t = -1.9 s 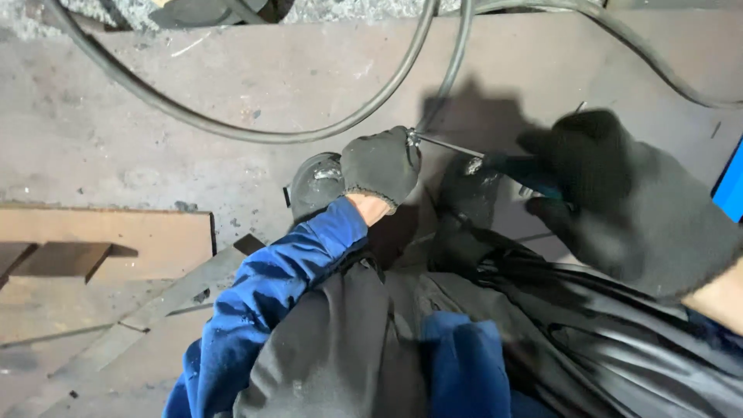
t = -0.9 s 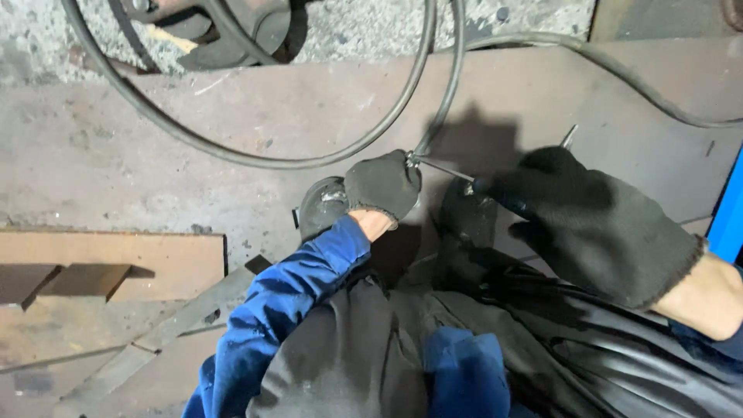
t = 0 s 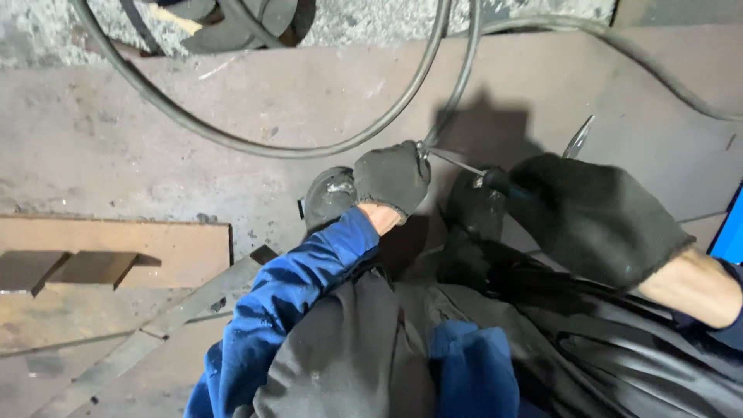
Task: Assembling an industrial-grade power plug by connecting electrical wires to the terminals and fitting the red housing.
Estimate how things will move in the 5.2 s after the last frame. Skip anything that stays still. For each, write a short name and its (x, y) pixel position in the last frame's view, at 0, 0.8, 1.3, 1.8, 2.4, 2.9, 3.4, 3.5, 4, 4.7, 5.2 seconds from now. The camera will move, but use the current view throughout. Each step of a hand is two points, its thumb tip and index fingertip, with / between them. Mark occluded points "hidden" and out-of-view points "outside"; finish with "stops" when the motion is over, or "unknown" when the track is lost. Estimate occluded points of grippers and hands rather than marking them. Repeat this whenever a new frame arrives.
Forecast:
blue and black screwdriver: (490, 176) (493, 179) (553, 148) (574, 143) (574, 143) (574, 143) (574, 143) (574, 143) (574, 143) hidden hidden
red plug head: hidden hidden (403, 209) (420, 195) (417, 161) (417, 169) (406, 130) (411, 116) (404, 99) (282, 281) hidden
dark grey power cable: (462, 79) (468, 76) (484, 94) (532, 68) (562, 88) (562, 93) (548, 87) (549, 84) (547, 81) (504, 206) (407, 231)
left hand: (421, 157)/(408, 163) (421, 162)/(406, 166) (435, 170)/(443, 168) (410, 117)/(459, 142) (409, 147)/(422, 131) (412, 158)/(421, 143) (363, 113)/(405, 102) (360, 121)/(399, 102) (412, 123)/(401, 87) (306, 268)/(301, 162) outside/(8, 146)
right hand: (506, 228)/(513, 182) (483, 299)/(491, 287) (545, 212)/(546, 197) (473, 160)/(455, 127) (475, 137)/(466, 132) (470, 142)/(462, 143) (478, 137)/(463, 124) (480, 129)/(465, 117) (471, 125)/(460, 126) outside outside

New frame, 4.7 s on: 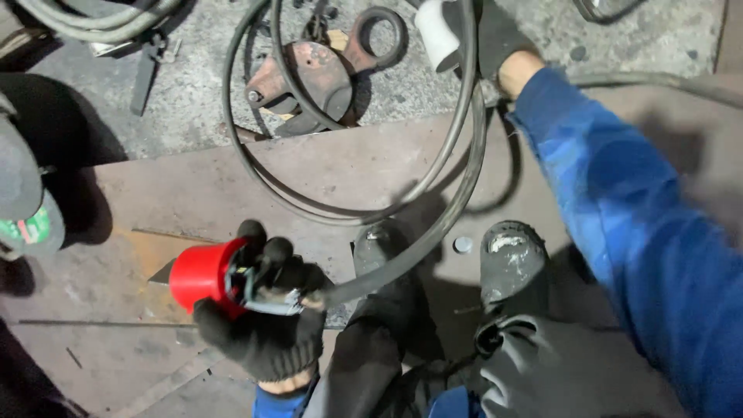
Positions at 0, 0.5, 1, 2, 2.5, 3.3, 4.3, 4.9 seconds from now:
red plug head: (211, 279) outside outside (146, 224) (255, 253) (280, 196) (313, 191) (294, 223)
white plug housing: (439, 35) (481, 47) (428, 75) (420, 163) (435, 189) (414, 172) (398, 186) (411, 210)
dark grey power cable: (432, 238) (340, 256) (301, 181) (355, 188) (490, 43) (475, 73) (487, 93) (465, 97)
left hand: (216, 271)/(250, 206) (39, 283)/(79, 210) outside (160, 251)/(173, 161) (267, 240)/(243, 191) (241, 222)/(281, 168) (279, 198)/(329, 171) (262, 239)/(281, 194)
right hand: (488, 22)/(486, 12) (520, 27)/(477, 12) (438, 89)/(449, 11) (429, 160)/(412, 102) (448, 209)/(431, 139) (423, 208)/(405, 136) (415, 218)/(392, 155) (431, 234)/(407, 185)

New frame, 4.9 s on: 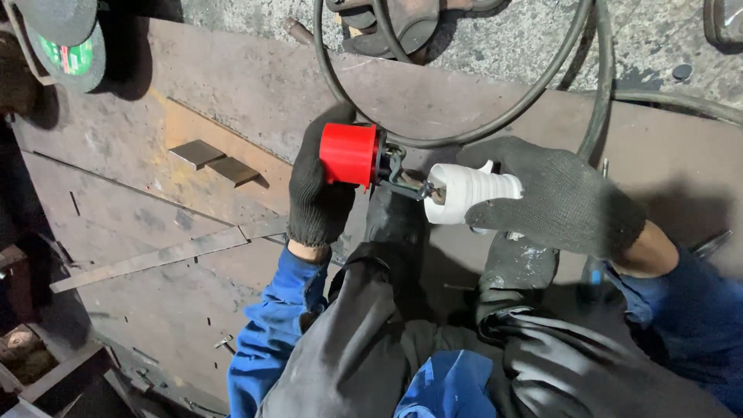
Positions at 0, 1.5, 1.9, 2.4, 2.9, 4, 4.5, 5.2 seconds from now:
red plug head: (351, 154) (376, 198) (374, 198) (383, 195) (395, 183) (408, 194) (417, 197) (418, 201)
white plug housing: (469, 194) (475, 208) (468, 214) (471, 205) (467, 197) (468, 233) (465, 240) (488, 224)
dark grey power cable: (602, 104) (569, 104) (576, 104) (587, 106) (573, 115) (570, 123) (582, 140) (582, 135)
left hand: (316, 158)/(348, 118) (390, 228)/(372, 160) (392, 234)/(380, 166) (400, 228)/(389, 164) (406, 212)/(396, 150) (415, 222)/(410, 161) (429, 229)/(418, 166) (426, 231)/(422, 173)
right hand: (480, 228)/(475, 167) (480, 233)/(461, 171) (489, 247)/(454, 174) (486, 235)/(457, 174) (466, 221)/(453, 165) (475, 215)/(457, 203) (453, 216)/(450, 206) (503, 251)/(483, 199)

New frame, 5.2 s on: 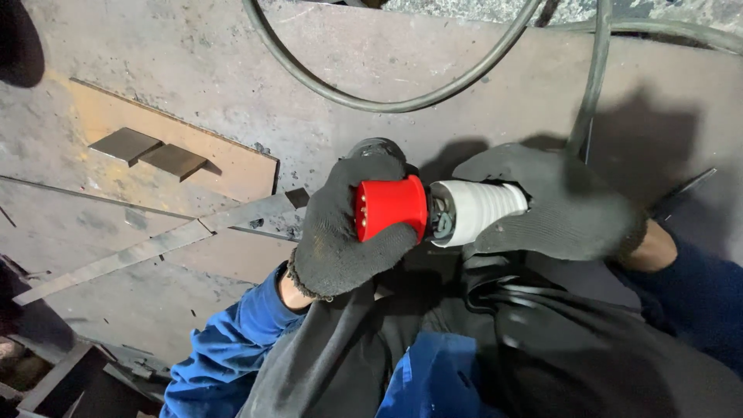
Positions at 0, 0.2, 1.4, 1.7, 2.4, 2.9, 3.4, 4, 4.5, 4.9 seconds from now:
red plug head: (392, 207) (396, 212) (384, 210) (388, 192) (383, 162) (377, 169) (377, 166) (387, 187) (411, 185) (406, 205)
white plug housing: (476, 210) (480, 215) (462, 208) (453, 203) (431, 170) (420, 164) (420, 175) (431, 200) (445, 197) (444, 201)
dark grey power cable: (590, 99) (591, 98) (589, 103) (593, 106) (566, 104) (571, 98) (581, 102) (584, 115) stops
left hand: (406, 240)/(392, 172) (414, 246)/(398, 177) (402, 237)/(380, 171) (400, 211)/(393, 165) (385, 137)/(393, 149) (376, 137)/(394, 156) (385, 158)/(386, 147) (417, 217)/(396, 165) (408, 203)/(425, 148) (384, 235)/(426, 137)
right hand: (495, 240)/(469, 181) (488, 243)/(464, 178) (477, 241)/(464, 168) (461, 241)/(434, 173) (445, 201)/(429, 139) (433, 185)/(423, 135) (425, 200)/(414, 141) (442, 221)/(426, 167) (432, 225)/(437, 160) (440, 213)/(439, 170)

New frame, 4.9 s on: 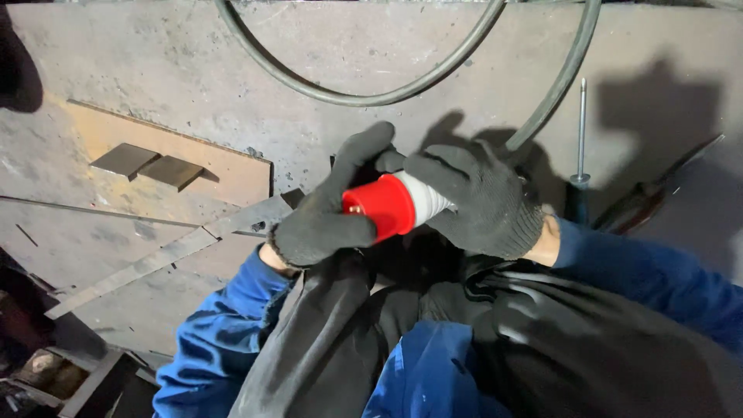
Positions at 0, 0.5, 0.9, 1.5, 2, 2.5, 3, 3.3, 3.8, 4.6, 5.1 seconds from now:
red plug head: (380, 207) (401, 223) (426, 218) (444, 222) (466, 230) (454, 226) (460, 253) (461, 262) (480, 242) (620, 155) (643, 131)
white plug housing: (424, 195) (427, 195) (444, 190) (457, 189) (479, 206) (468, 205) (480, 217) (480, 222) (497, 210) (569, 183) (580, 172)
dark grey power cable: (557, 91) (526, 71) (524, 76) (496, 109) (510, 133) (505, 110) (535, 110) (523, 119) (522, 100) (549, 89) (516, 97)
left hand: (360, 240)/(391, 134) (401, 278)/(416, 163) (432, 267)/(450, 169) (460, 263)/(469, 166) (466, 269)/(449, 195) (465, 281)/(439, 206) (482, 212)/(497, 206) (429, 250)/(493, 180) (486, 275)/(531, 184) (556, 220)/(618, 142) (563, 215)/(611, 133)
right hand: (424, 207)/(412, 165) (443, 201)/(418, 181) (456, 197)/(440, 143) (455, 241)/(483, 160) (460, 260)/(490, 178) (429, 235)/(485, 167) (479, 190)/(511, 168) (481, 195)/(508, 172) (517, 230)/(527, 204) (584, 195)/(591, 180) (602, 186)/(613, 165)

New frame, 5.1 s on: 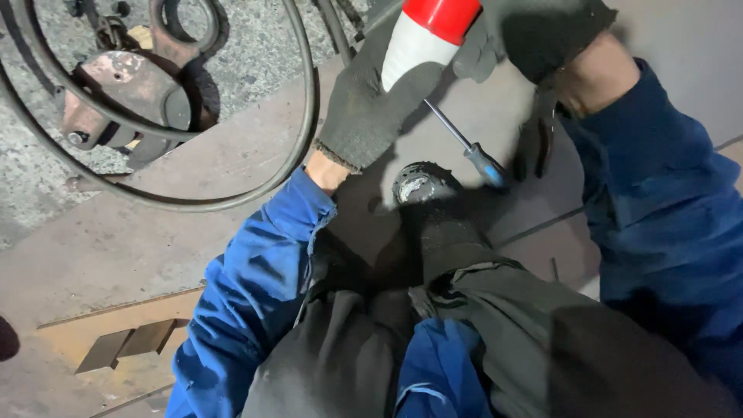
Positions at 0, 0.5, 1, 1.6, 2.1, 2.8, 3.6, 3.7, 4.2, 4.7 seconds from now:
red plug head: (442, 14) (442, 53) (431, 90) (432, 103) (439, 103) (446, 106) (440, 106) (444, 103) (440, 113) (434, 131)
white plug housing: (416, 52) (401, 93) (397, 120) (400, 126) (410, 127) (416, 129) (410, 131) (411, 130) (405, 135) (400, 146)
dark grey power cable: (337, 37) (315, 70) (315, 87) (313, 99) (311, 102) (316, 105) (316, 100) (317, 99) (319, 96) (314, 110)
left hand: (431, 84)/(412, 19) (422, 125)/(406, 66) (423, 149)/(400, 92) (433, 151)/(403, 99) (439, 149)/(411, 101) (436, 155)/(409, 94) (431, 164)/(408, 97) (431, 164)/(409, 97) (424, 173)/(411, 99) (431, 168)/(413, 119)
right hand: (477, 77)/(467, 58) (482, 63)/(468, 38) (443, 92)/(427, 58) (446, 96)/(432, 79) (446, 108)/(421, 75) (442, 101)/(423, 72) (443, 99)/(429, 73) (438, 114)/(432, 80) (455, 95)/(430, 84) (439, 136)/(425, 110)

